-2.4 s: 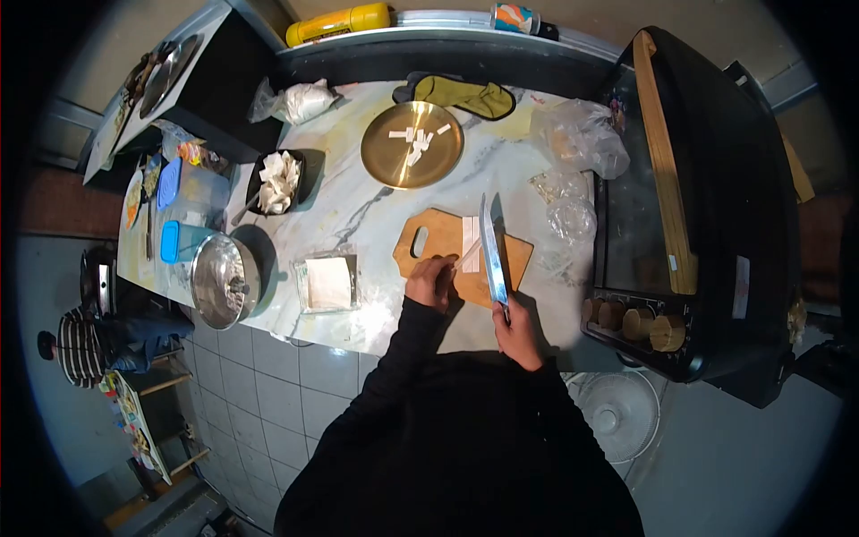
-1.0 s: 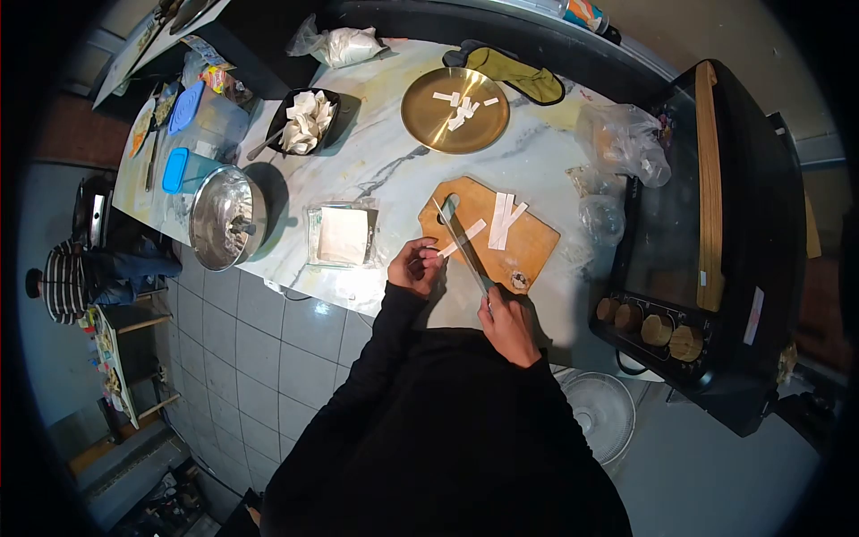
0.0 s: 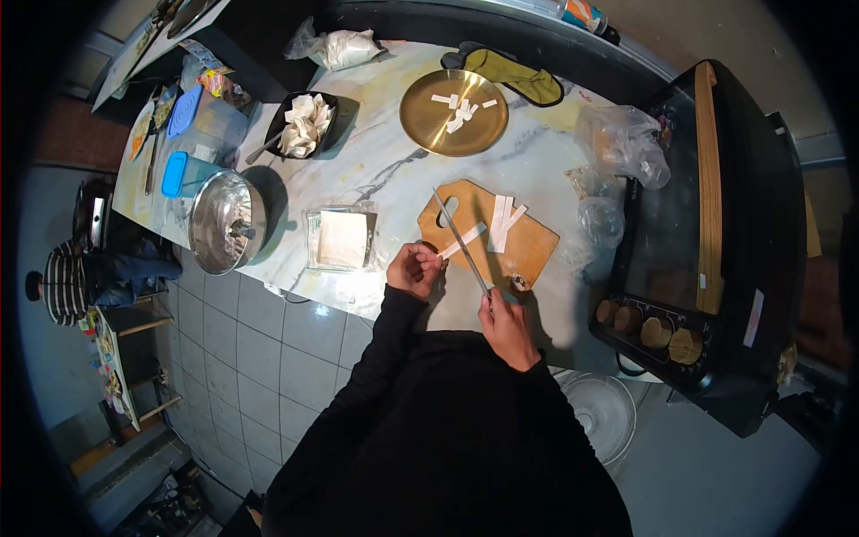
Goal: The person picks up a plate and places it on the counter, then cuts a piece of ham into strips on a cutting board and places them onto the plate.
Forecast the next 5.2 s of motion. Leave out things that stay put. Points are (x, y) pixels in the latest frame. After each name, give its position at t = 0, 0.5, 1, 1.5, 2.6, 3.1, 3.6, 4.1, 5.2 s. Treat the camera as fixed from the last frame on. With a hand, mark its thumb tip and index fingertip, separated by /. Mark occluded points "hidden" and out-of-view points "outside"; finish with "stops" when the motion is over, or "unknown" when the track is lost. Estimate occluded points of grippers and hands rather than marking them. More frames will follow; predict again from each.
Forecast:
large kitchen knife: (467, 251) (469, 261) (469, 267) (473, 270) (468, 267) (470, 276) (496, 261) (485, 260) (484, 257)
left hand: (438, 259)/(430, 248) (439, 256)/(429, 251) (435, 257)/(426, 251) (436, 257)/(426, 250) (437, 253)/(435, 247) (429, 248)/(426, 240) (449, 240)/(451, 232) stops
right hand: (480, 299)/(486, 294) (483, 297)/(491, 295) (484, 308)/(492, 301) (487, 306)/(495, 302) (483, 306)/(494, 307) (490, 314)/(495, 311) (508, 305)/(510, 269) (504, 315)/(497, 265) (504, 300)/(488, 252)

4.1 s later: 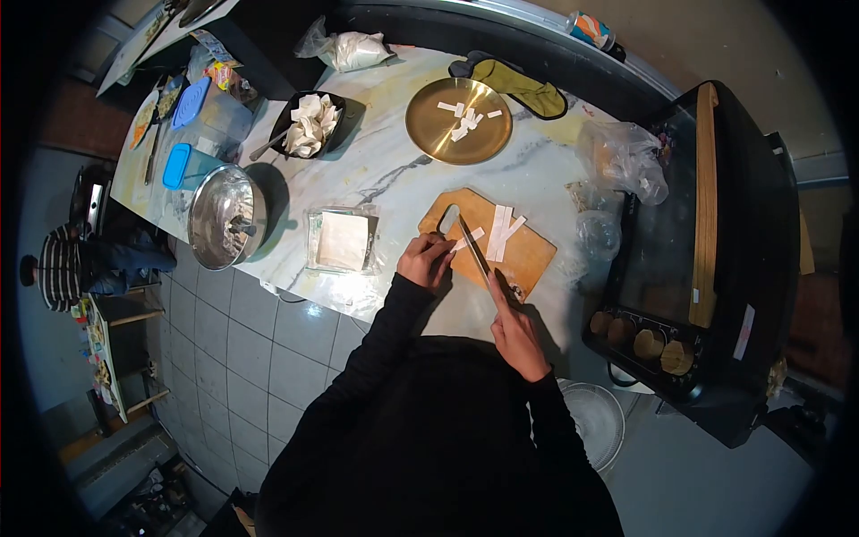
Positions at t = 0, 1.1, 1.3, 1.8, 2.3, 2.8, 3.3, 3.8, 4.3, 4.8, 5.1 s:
large kitchen knife: (483, 268) (483, 265) (481, 264) (498, 265) (510, 262) (510, 262) (519, 259) (520, 261) (513, 261) (469, 271) (467, 271)
pale pink ham strip: (466, 240) (465, 241) (464, 241) (473, 234) (478, 233) (480, 209) (432, 96) stops
pale pink ham strip: (513, 228) (513, 228) (513, 228) (513, 228) (513, 228) (513, 228) (513, 228) (501, 242) (483, 241) (457, 252) (457, 251)
left hand: (449, 252)/(451, 239) (449, 252)/(453, 240) (449, 250)/(448, 241) (466, 234)/(463, 228) (476, 237)/(475, 224) (477, 211)/(475, 209) (496, 235)/(489, 218) (488, 247)/(487, 239) (453, 249)/(457, 246) (432, 265)/(432, 253) (435, 266)/(437, 256)
right hand: (500, 323)/(495, 273) (501, 308)/(487, 261) (500, 312)/(492, 268) (505, 305)/(511, 270) (509, 304)/(520, 267) (510, 300)/(521, 266) (512, 301)/(527, 266) (512, 301)/(526, 266) (511, 300)/(525, 265) (488, 318)/(484, 274) (487, 319)/(480, 275)

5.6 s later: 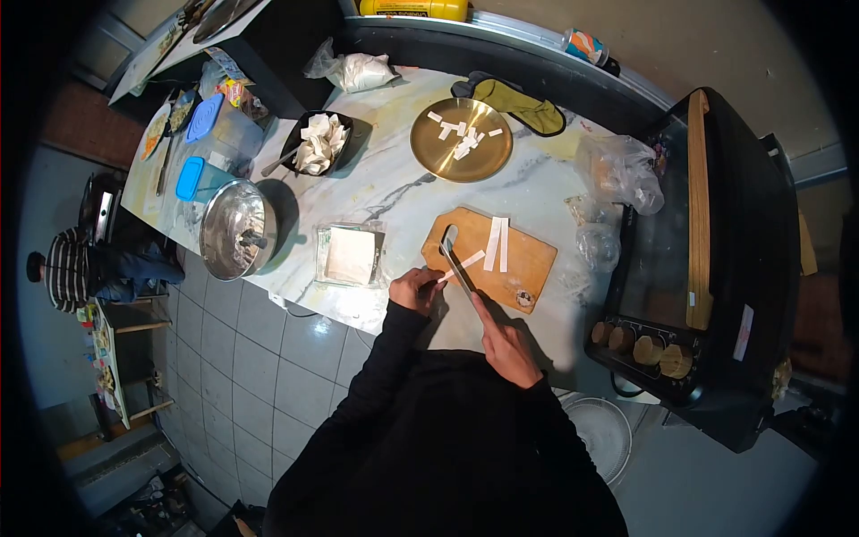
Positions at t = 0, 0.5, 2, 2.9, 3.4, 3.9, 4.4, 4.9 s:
large kitchen knife: (467, 286) (468, 288) (491, 276) (485, 282) stops
left hand: (441, 278)/(441, 271) (440, 279)/(440, 271) (453, 271)/(448, 262) (452, 274)/(449, 263) (451, 272)/(451, 264) (452, 272)/(451, 262) stops
right hand: (488, 333)/(480, 290) (491, 335)/(480, 290) (503, 320)/(503, 278) (501, 328)/(496, 286) (504, 326)/(498, 285) (505, 328)/(499, 285) stops

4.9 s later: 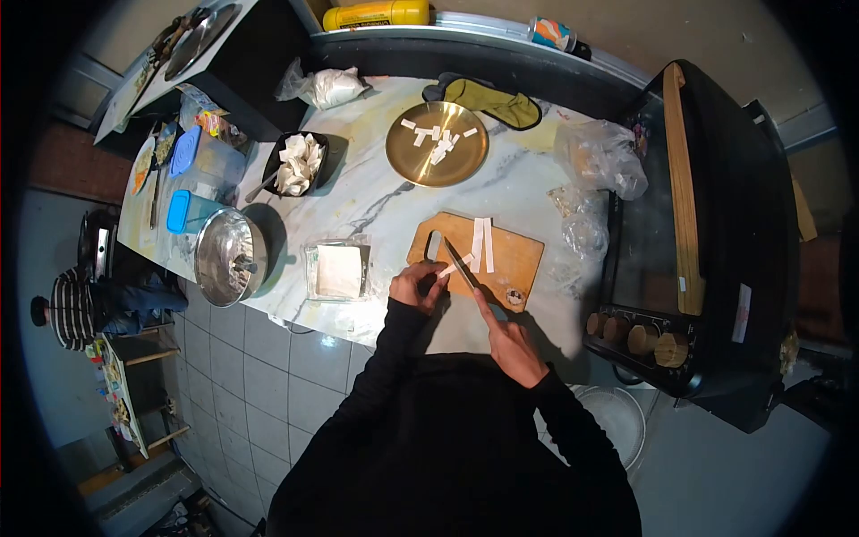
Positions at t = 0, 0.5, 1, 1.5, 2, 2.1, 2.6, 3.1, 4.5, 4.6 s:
large kitchen knife: (472, 283) (498, 274) (505, 274) (508, 273) (524, 272) (524, 272) (514, 277) (519, 276) stops
pale pink ham strip: (455, 266) (461, 262) (466, 258) (470, 251) hidden hidden hidden hidden hidden hidden
left hand: (442, 276)/(441, 263) (447, 271)/(445, 266) (465, 258)/(463, 249) (465, 251)/(458, 245) (446, 184)/(433, 176) (467, 234)/(460, 221) (474, 271)/(468, 252) (465, 270)/(461, 253) (489, 277)/(489, 268) (483, 276)/(484, 266)
right hand: (499, 333)/(483, 286) (511, 317)/(512, 278) (516, 317)/(517, 281) (517, 314)/(521, 278) (529, 313)/(539, 278) (529, 314)/(540, 278) (520, 313)/(527, 277) stops

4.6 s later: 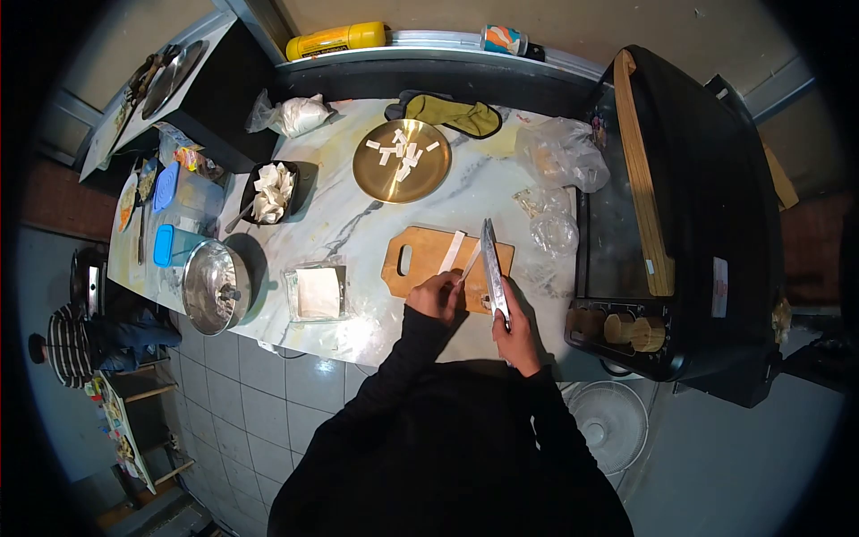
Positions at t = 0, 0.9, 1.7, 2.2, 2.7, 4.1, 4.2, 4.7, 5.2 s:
large kitchen knife: (494, 279) (465, 288) (482, 310) (481, 320) (490, 321) (444, 298) (443, 298) (458, 290) (454, 292)
pale pink ham strip: (471, 260) (420, 268) (414, 269) (425, 271) (423, 272) (425, 272) stops
pale pink ham strip: (452, 252) (452, 252) (451, 255) (464, 263) stops
left hand: (455, 284)/(456, 274) (401, 284)/(401, 280) (394, 282)/(393, 276) (403, 283)/(402, 276) (401, 283)/(402, 278) (409, 286)/(405, 282) (409, 286)/(406, 283) (417, 278)/(414, 274) (421, 277)/(420, 271)
right hand: (497, 312)/(503, 277) (487, 325)/(480, 291) (494, 329)/(485, 297) (499, 342)/(485, 314) (510, 341)/(497, 315) (477, 339)/(451, 298) (478, 340)/(450, 298) (482, 331)/(468, 291) (481, 332)/(464, 291)

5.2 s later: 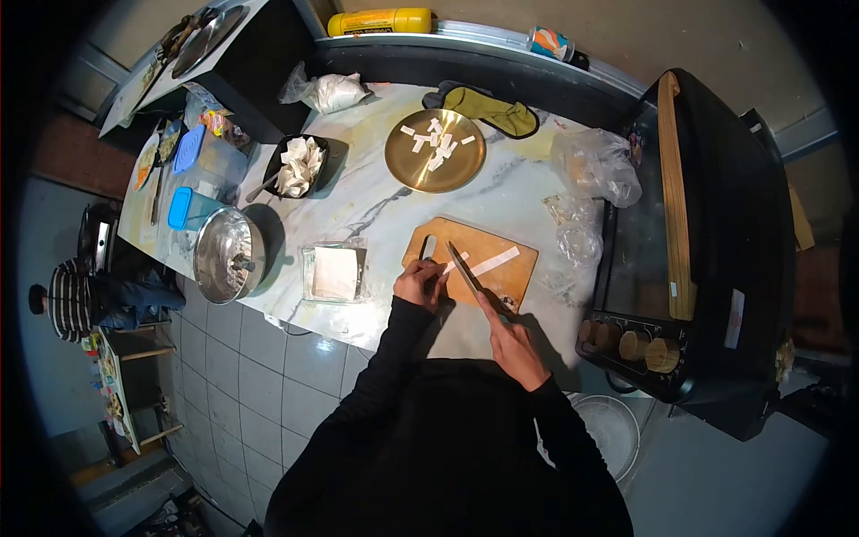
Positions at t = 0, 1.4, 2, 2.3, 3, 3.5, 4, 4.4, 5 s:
large kitchen knife: (475, 289) (475, 286) (484, 290) (497, 279) (503, 277) (507, 274) (509, 280) (499, 287) (498, 287)
pale pink ham strip: (454, 263) (450, 263) (449, 270) (456, 259) (461, 259) (447, 189) hidden hidden hidden
left hand: (442, 270)/(443, 263) (443, 267)/(440, 260) (446, 270)/(443, 265) (458, 258)/(451, 255) (465, 257)/(460, 251) (446, 191)/(444, 185) (477, 266)/(472, 246) (470, 277)/(470, 263) (470, 274)/(470, 261)
right hand: (496, 332)/(485, 289) (495, 327)/(489, 287) (500, 327)/(491, 291) (509, 317)/(510, 280) (510, 314)/(515, 278) (514, 314)/(520, 277) (516, 321)/(521, 285) (514, 336)/(508, 297) (514, 335)/(506, 294)

